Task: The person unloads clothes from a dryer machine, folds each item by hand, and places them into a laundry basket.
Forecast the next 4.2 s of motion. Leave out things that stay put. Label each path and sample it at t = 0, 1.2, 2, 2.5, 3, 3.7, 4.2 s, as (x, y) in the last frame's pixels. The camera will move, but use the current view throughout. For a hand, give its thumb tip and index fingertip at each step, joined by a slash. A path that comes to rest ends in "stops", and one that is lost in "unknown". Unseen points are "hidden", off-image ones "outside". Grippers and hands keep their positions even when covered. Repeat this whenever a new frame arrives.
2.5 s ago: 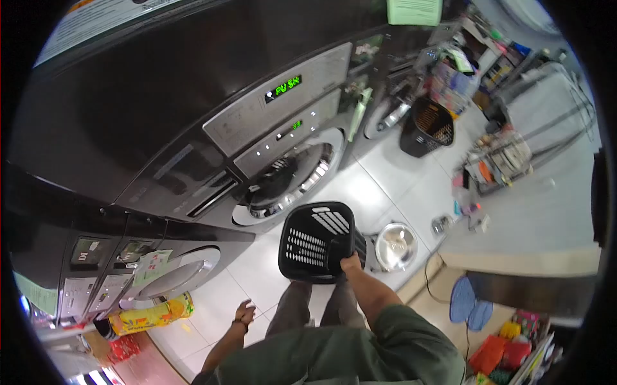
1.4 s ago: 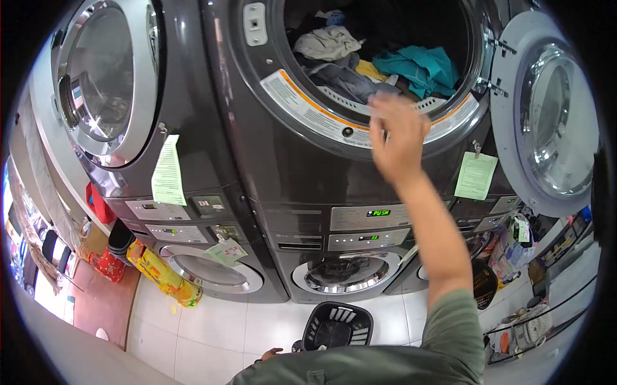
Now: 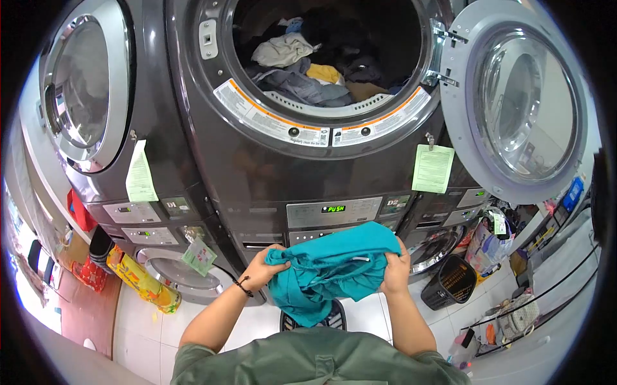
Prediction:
black slotted laundry basket: (313, 320) (299, 308) (230, 343) (113, 332) (70, 310) (76, 303) (78, 299)
left hand: (291, 266)/(290, 252) (286, 363)/(285, 365) outside (129, 362)/(127, 363) (81, 338)/(80, 339) (70, 315)/(70, 319) (67, 308)/(67, 309)
right hand: (383, 246)/(381, 235) (316, 297)/(312, 292) (265, 357)/(268, 354) (150, 341)/(150, 341) (83, 310)/(92, 315) (93, 263)/(97, 253) (98, 263)/(98, 257)

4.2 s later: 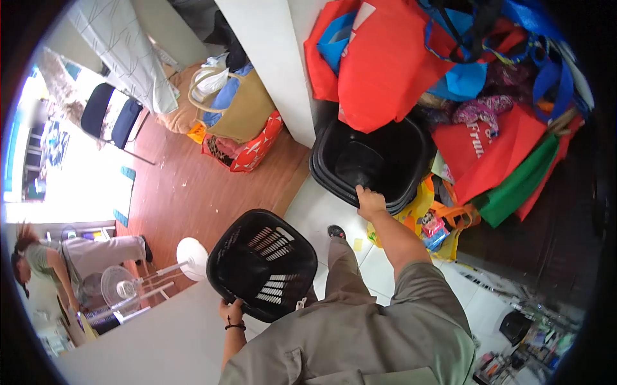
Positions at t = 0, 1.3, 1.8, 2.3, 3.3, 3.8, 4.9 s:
black slotted laundry basket: (262, 265) (224, 250) (228, 263) (236, 254) (220, 294) (376, 289) (323, 285)
black plastic laundry basket: (371, 159) (282, 233) (249, 237) (242, 237) (249, 236) (394, 184) (330, 210)
black laundry basket with round holes: hidden (356, 190) (356, 190) (368, 154) outside outside (408, 376)
left hand: (239, 301)/(232, 295) (209, 259)/(227, 261) (213, 257)/(224, 260) (214, 263)/(218, 267) (159, 285)/(169, 263) (340, 195)/(383, 169) (211, 246)/(236, 215)
right hand: (361, 207)/(362, 193) (269, 293)/(277, 282) (273, 247)/(282, 235) (349, 212)/(353, 201) outside outside outside/(406, 384)

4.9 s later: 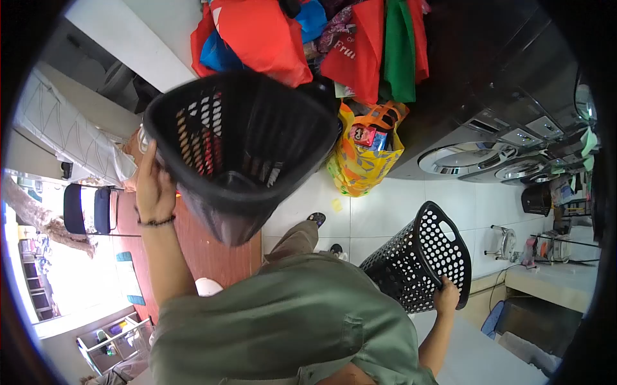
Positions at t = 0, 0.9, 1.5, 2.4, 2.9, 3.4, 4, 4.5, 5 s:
black slotted laundry basket: (236, 164) (221, 196) (226, 172) hidden hidden hidden hidden hidden hidden
black plastic laundry basket: (241, 140) (220, 192) (227, 169) hidden hidden hidden hidden hidden hidden
black laundry basket with round holes: (424, 260) (377, 241) (382, 235) (503, 272) (542, 264) (561, 274) (564, 278) (561, 255) (553, 229)
left hand: (154, 145)/(164, 131) (210, 216)/(216, 215) (230, 190)/(241, 195) (461, 249)/(450, 255) (510, 248)/(504, 248) (543, 262)/(541, 262) (549, 265)/(546, 262) (544, 250)/(541, 246) (538, 228)/(537, 228)
right hand: (443, 290)/(442, 281) (400, 276)/(400, 272) (391, 281)/(392, 277) (471, 297)/(472, 291) (518, 286)/(518, 280) (538, 287)/(537, 287) (547, 293)/(548, 289) (546, 274)/(545, 271) (533, 273)/(533, 271)

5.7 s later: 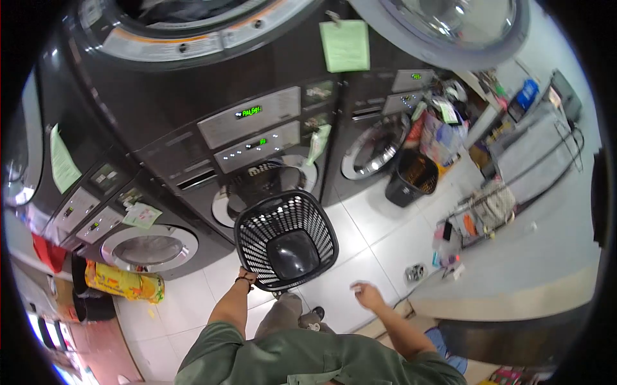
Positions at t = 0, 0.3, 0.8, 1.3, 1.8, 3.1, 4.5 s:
black laundry basket with round holes: (286, 241) (274, 205) stops
teal garment: outside outside outside (235, 88) (275, 193) (271, 164) (284, 229)
left hand: (258, 277)/(247, 267) (254, 285)/(241, 276) (221, 281)/(211, 277) (177, 177)/(209, 156) (280, 203)/(275, 195) (263, 158)/(246, 140) (261, 244)/(258, 245)
right hand: (357, 293)/(352, 288) (285, 96)/(276, 92) outside (226, 179)/(216, 186) (219, 52)/(204, 43) (266, 162)/(256, 153) outside

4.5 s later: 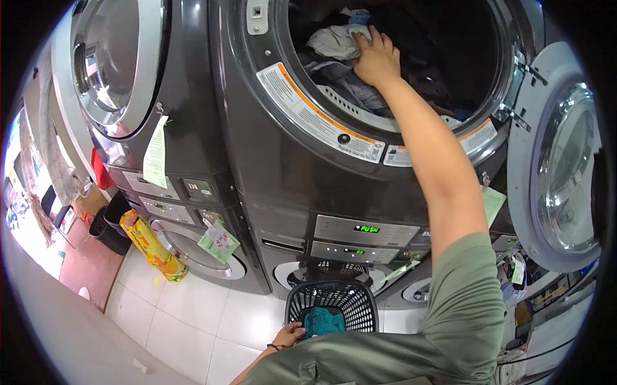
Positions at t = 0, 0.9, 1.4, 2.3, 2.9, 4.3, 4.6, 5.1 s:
cream white garment: (337, 41) (400, 196) (367, 186) (340, 206) (396, 35) (411, 30) stops
light blue bandana: (359, 17) (359, 17) (359, 17) (334, 291) (430, 26) hidden hidden hidden
navy blue garment: hidden hidden hidden hidden hidden (390, 191) (371, 193) (312, 360)
dark charcoal garment: hidden (434, 112) (414, 58) (469, 97) stops
left hand: (304, 330)/(300, 326) (395, 213)/(385, 186) (338, 225)/(331, 209) (342, 243)/(342, 228) (303, 293)/(273, 264) (408, 233)/(409, 225) (367, 276)/(366, 268) (241, 374)/(263, 334)
right hand: (360, 52)/(359, 38) (414, 302)/(431, 260) (445, 75)/(428, 64) (373, 281)/(403, 246) (455, 6)/(457, 2) (404, 328)/(385, 326) (420, 283)/(431, 248) (360, 359)/(348, 353)

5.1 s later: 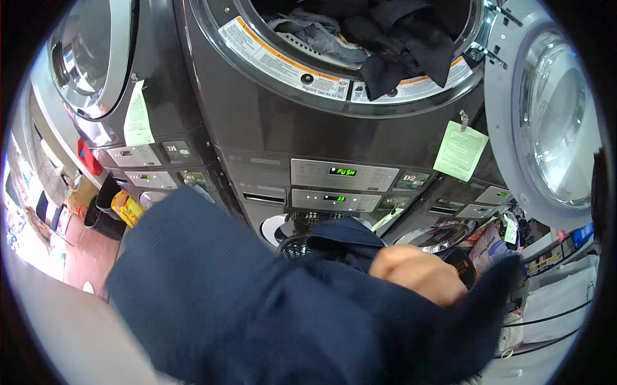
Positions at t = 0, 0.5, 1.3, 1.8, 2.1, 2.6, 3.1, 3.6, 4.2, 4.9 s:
navy blue garment: (289, 308) (334, 214) (318, 283) (323, 265) (322, 262) (325, 260) (314, 275) stops
dark charcoal garment: (405, 43) (405, 43) (405, 43) (405, 43) (405, 43) (405, 43) (377, 24) (386, 14) hidden hidden
long black garment: hidden hidden hidden hidden hidden outside outside outside outside (363, 109)
left hand: (191, 302)/(199, 243) (202, 199)/(200, 181) (266, 250)/(266, 252) (234, 235)/(233, 225) (300, 234)/(288, 225) (335, 296)/(336, 278) (264, 280)/(261, 277) (241, 281)/(240, 280) (241, 263)/(239, 260) (370, 124)/(352, 110)
right hand: (334, 301)/(320, 294) (485, 193)/(473, 170) (383, 280)/(382, 275) (433, 266)/(437, 263) (382, 244)/(384, 239) (371, 142)/(375, 99) outside (374, 4)/(373, 2) outside (387, 273)/(374, 275)

